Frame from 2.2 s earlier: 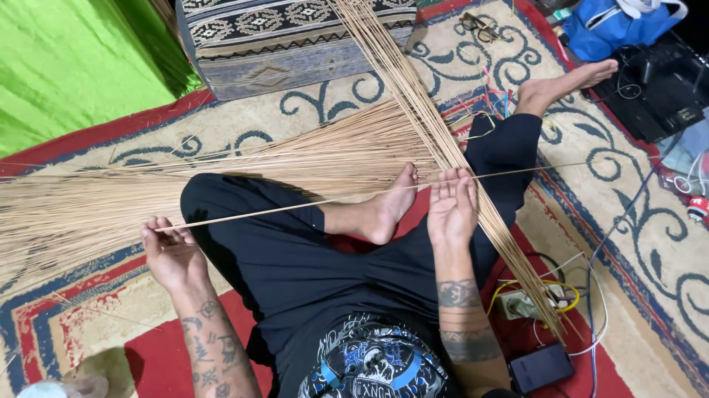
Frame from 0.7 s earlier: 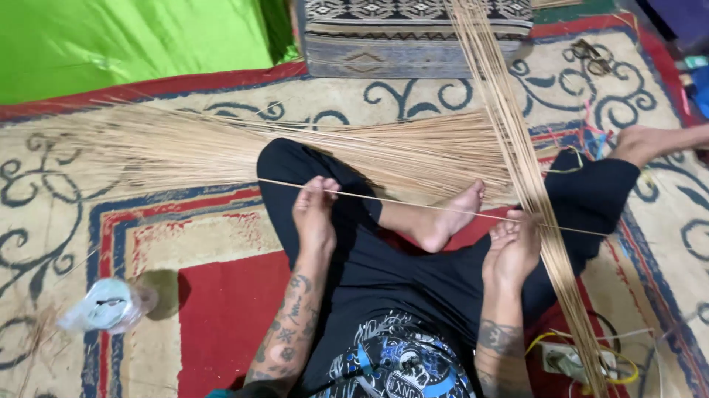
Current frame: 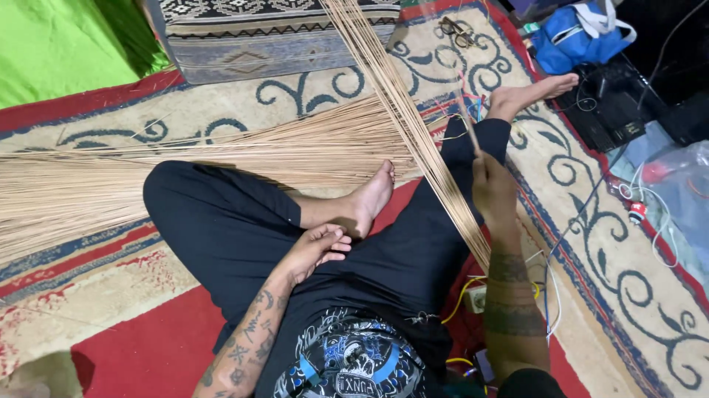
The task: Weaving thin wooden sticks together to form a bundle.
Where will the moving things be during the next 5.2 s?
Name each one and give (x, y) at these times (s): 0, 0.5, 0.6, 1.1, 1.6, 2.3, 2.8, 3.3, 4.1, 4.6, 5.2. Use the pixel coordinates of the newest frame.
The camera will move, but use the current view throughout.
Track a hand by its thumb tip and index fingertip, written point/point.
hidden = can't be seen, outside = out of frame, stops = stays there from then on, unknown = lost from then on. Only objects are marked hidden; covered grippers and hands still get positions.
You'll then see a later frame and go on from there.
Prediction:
thin wooden stick: hidden hidden hidden hidden (289, 114) (66, 245) (162, 186) (358, 230) (315, 263) (351, 261) (342, 254)
left hand: (340, 232)/(346, 231) (341, 232)/(345, 231) (341, 232)/(345, 231) (341, 232)/(346, 232) (343, 229)/(346, 225) outside outside (241, 209)/(249, 200) (228, 210)/(231, 212) (219, 207)/(246, 191) (251, 214)/(259, 205)
right hand: (478, 158)/(475, 152) (433, 177)/(451, 162) (389, 181)/(392, 168) (342, 187)/(342, 182) (362, 165)/(361, 160) (338, 198)/(333, 194) (389, 152)/(393, 134) (316, 206)/(299, 208) (285, 261)/(276, 251) (296, 243)/(289, 247) (297, 239)/(290, 246)

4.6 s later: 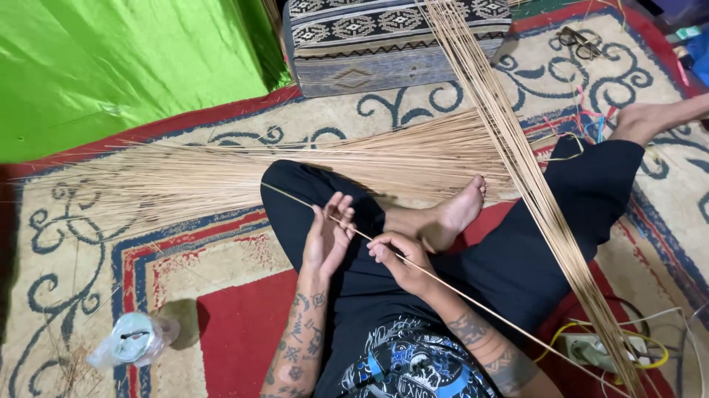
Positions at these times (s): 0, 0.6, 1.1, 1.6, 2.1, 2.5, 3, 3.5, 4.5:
thin wooden stick: (427, 273) (419, 265) (414, 267) (430, 244) (288, 204) (454, 166) (445, 118) (439, 129) hidden
left hand: (316, 206)/(339, 194) (340, 215)/(348, 208) (317, 211)/(328, 207) (317, 207)/(325, 197) (319, 205)/(326, 204) (399, 228)/(409, 216) (419, 255)/(412, 252) (431, 266)/(419, 265) (365, 173)/(368, 172)
right hand: (377, 246)/(370, 248) (378, 242)/(371, 248) (375, 248)/(371, 248) (390, 234)/(377, 231) (398, 242)/(407, 219) (448, 189)/(445, 174) (418, 213)/(414, 196) (425, 221)/(419, 210) (557, 217)/(566, 210)

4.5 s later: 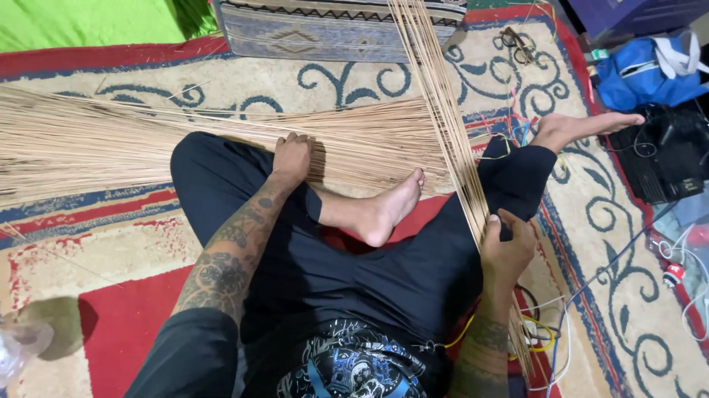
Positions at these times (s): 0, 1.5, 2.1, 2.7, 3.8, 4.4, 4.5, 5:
thin wooden stick: hidden (399, 228) (390, 245) (388, 245) (391, 263) (393, 271) (391, 270) (415, 250)
left hand: (307, 152)/(310, 152) (308, 216)/(309, 213) (264, 189)/(273, 172) (200, 188)/(196, 176) (247, 194)/(258, 195) (279, 205)/(289, 198) (283, 203)/(291, 196) (283, 204)/(288, 203)
right hand: (493, 219)/(500, 213) (492, 238)/(457, 228) (382, 238)/(365, 231) (389, 241)/(370, 239) (374, 249)/(345, 245) (362, 255)/(337, 247) (358, 262)/(342, 246) (385, 238)/(359, 229)

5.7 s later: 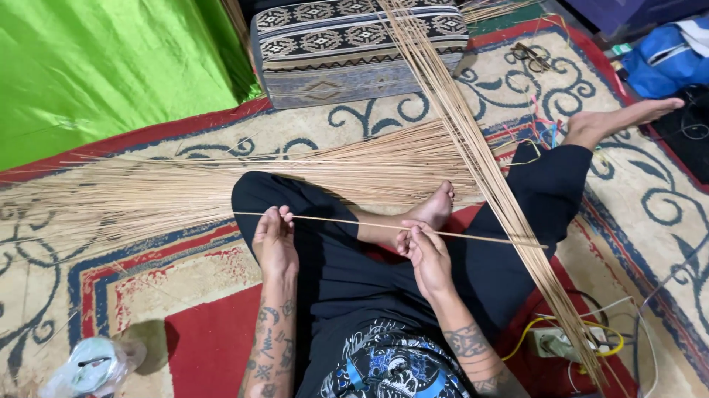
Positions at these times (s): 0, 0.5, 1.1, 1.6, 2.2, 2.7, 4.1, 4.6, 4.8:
thin wooden stick: (443, 233) (428, 230) (220, 186) (509, 128) (554, 176) (481, 103) hidden hidden hidden
thin wooden stick: hidden hidden hidden hidden hidden hidden (378, 164) (488, 183) (473, 183)
left hand: (274, 212)/(276, 208) (301, 214)/(305, 210) (291, 203)/(294, 195) (411, 248)/(422, 245) (350, 233)/(352, 231) (401, 233)/(401, 219) (264, 175)/(252, 180) (361, 184)/(362, 180) (306, 187)/(308, 183)
right hand: (416, 228)/(404, 222) (422, 227)/(408, 221) (387, 245)/(393, 220) (451, 182)/(434, 176) (466, 193)/(457, 186) (515, 183)/(511, 179) (499, 153)/(508, 155) (420, 185)/(416, 181) (454, 184)/(454, 182)

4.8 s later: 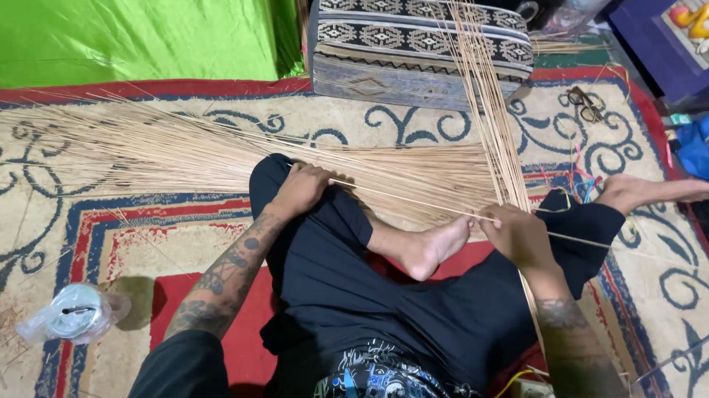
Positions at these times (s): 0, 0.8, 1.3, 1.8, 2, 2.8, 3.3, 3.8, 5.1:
thin wooden stick: (504, 223) (473, 286) (452, 277) (437, 269) (372, 248) (228, 154) (522, 158) (568, 249) (526, 280)
left hand: (330, 182)/(333, 179) (333, 203)/(336, 191) (283, 190)/(293, 185) (265, 185)/(265, 176) (331, 216)/(338, 207) (328, 205)/(344, 190) (397, 272)/(409, 268) (358, 240)/(361, 233) (312, 199)/(312, 194)
right hand: (483, 219)/(484, 217) (434, 264)/(424, 246) (419, 271)/(407, 259) (438, 273)/(423, 266) (413, 273)/(400, 267) (411, 272)/(402, 255) (447, 230)/(448, 221) (467, 235)/(469, 225) (460, 248)/(446, 245)

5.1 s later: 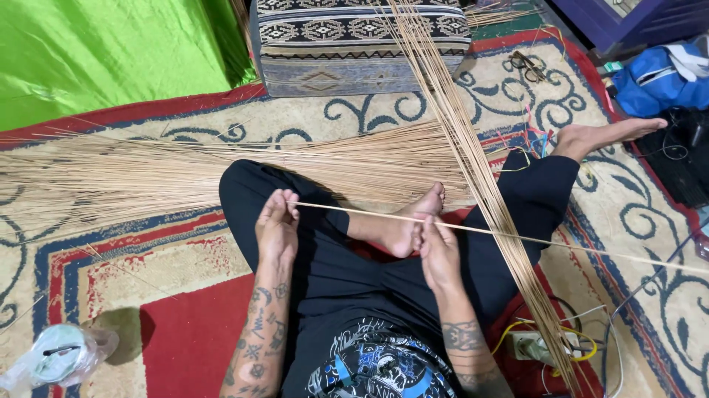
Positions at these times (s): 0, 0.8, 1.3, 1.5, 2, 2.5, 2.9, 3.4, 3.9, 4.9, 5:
thin wooden stick: (493, 233) (501, 185) (523, 229) (530, 128) (287, 159) (537, 218) (416, 181) (513, 182) hidden hidden hidden
thin wooden stick: hidden hidden hidden hidden hidden hidden hidden hidden hidden (219, 143) (245, 156)
left hand: (281, 197)/(281, 192) (338, 228)/(338, 223) (371, 243)/(374, 253) (401, 273)/(402, 272) (168, 112)/(191, 113) (356, 153)/(376, 158) (285, 123)/(300, 122) (355, 180)/(346, 167) (353, 188)/(350, 173) (300, 170)/(312, 166) (333, 202)/(343, 198)
right hand: (429, 216)/(416, 216) (458, 215)/(448, 210) (410, 226)/(405, 216) (447, 215)/(437, 209) (459, 195)/(456, 194) (399, 180)/(397, 172) (510, 218)/(503, 215) (524, 213)/(518, 215) (519, 219)/(517, 223) (383, 231)/(383, 214) (374, 236)/(377, 214)

